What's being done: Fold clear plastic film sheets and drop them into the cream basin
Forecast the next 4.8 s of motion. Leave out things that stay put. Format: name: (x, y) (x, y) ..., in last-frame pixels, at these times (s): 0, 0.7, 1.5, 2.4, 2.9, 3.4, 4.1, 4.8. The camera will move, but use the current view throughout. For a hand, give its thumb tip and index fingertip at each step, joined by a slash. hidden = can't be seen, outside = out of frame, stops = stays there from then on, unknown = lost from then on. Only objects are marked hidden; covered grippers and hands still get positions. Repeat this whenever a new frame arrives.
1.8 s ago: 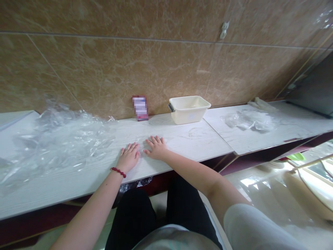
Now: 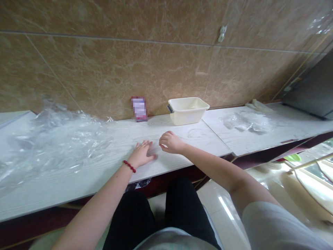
clear plastic film sheet: (155, 147) (145, 128) (146, 131) (149, 134) (148, 132) stops
left hand: (153, 154)/(152, 142) (137, 127)/(144, 125) (139, 134)/(140, 127) (140, 133)/(140, 129) (140, 134)/(141, 127) (138, 131)/(140, 125) (141, 133)/(141, 126) (141, 134)/(142, 127)
right hand: (162, 146)/(160, 146) (156, 120)/(149, 127) (154, 128)/(151, 127) (155, 129)/(153, 129) (155, 127)/(158, 123) (153, 129)/(152, 132) (153, 129)/(153, 129) (155, 130)/(156, 121)

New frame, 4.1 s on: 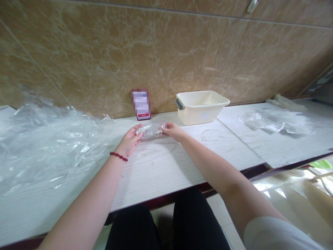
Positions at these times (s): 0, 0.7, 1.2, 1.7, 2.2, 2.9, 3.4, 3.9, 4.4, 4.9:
clear plastic film sheet: (151, 131) (152, 132) (152, 132) (153, 133) (152, 131) (151, 139) (149, 124) (154, 122) (151, 131) (152, 128)
left hand: (143, 134)/(143, 125) (143, 136)/(144, 127) (143, 137)/(144, 127) (144, 139)/(145, 129) (144, 138)/(143, 126) (151, 142)/(145, 131) (146, 134)/(137, 122) (153, 136)/(138, 120) (149, 135)/(149, 127) (149, 133)/(143, 121)
right hand: (158, 129)/(159, 129) (160, 131)/(162, 120) (163, 126)/(162, 127) (166, 125)/(166, 126) (163, 127)/(166, 125) (155, 137)/(157, 130) (153, 128)/(152, 134) (158, 124)/(160, 127) (158, 127)/(158, 128) (160, 122)/(161, 123)

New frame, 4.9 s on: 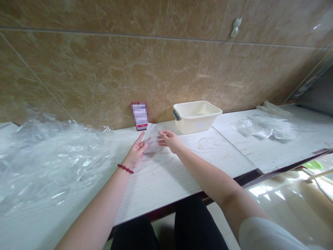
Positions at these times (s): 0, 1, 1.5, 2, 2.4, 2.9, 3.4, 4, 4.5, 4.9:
clear plastic film sheet: hidden hidden hidden hidden hidden hidden hidden hidden (62, 171) (38, 162)
left hand: (148, 145)/(143, 133) (149, 146)/(151, 141) (150, 146)/(151, 141) (149, 146)/(151, 141) (149, 146)/(151, 141) (150, 145)/(150, 139) (141, 144)/(141, 136) (69, 167)/(72, 154) (58, 164)/(57, 166) (28, 139)/(25, 138)

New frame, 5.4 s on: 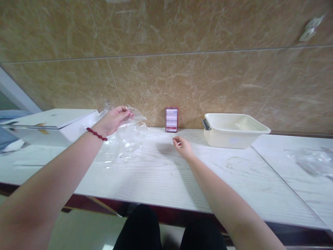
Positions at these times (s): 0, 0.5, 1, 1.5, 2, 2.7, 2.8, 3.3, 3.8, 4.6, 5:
clear plastic film sheet: (129, 128) (159, 140) (168, 144) (179, 133) (173, 134) (175, 156) stops
left hand: (130, 113)/(129, 113) (151, 130)/(155, 120) (156, 127)/(152, 130) (162, 114)/(163, 110) (162, 123)/(162, 122) (161, 180)/(162, 174) (163, 188)/(164, 176) (191, 208)/(185, 181) stops
right hand: (174, 141)/(173, 141) (171, 140)/(172, 127) (175, 126)/(178, 127) (184, 108)/(184, 108) (186, 123)/(186, 121) (181, 178)/(181, 175) (182, 177)/(182, 172) (170, 167)/(166, 157) (174, 149)/(173, 141) (160, 161)/(162, 149) (161, 144)/(168, 136)

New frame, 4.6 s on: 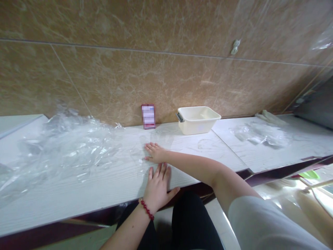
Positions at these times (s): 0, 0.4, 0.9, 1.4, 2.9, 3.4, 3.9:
clear plastic film sheet: (157, 151) (157, 151) (157, 151) (157, 151) (151, 150) stops
left hand: (178, 188)/(170, 167) (178, 188)/(170, 168) (178, 188)/(171, 168) (178, 187)/(171, 169) (132, 150)/(130, 151) (136, 144)/(135, 145) (144, 145)/(143, 145)
right hand: (144, 158)/(144, 146) (142, 142)/(148, 133) (142, 134)/(148, 128) (134, 162)/(137, 150) (151, 153)/(147, 152) (149, 155)/(142, 155) (148, 148)/(145, 139)

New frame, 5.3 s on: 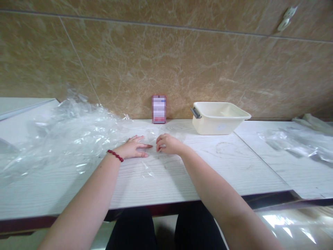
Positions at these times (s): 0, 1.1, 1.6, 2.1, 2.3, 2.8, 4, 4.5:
clear plastic film sheet: (158, 147) (158, 148) (158, 148) (158, 148) (158, 148) (158, 148) (167, 146) (165, 143)
right hand: (161, 149)/(157, 151) (166, 148)/(161, 150) (158, 153)/(156, 147) (161, 152)/(159, 145) (163, 151)/(161, 144) (164, 150)/(163, 143) (185, 134)/(187, 133) (180, 132)/(182, 128)

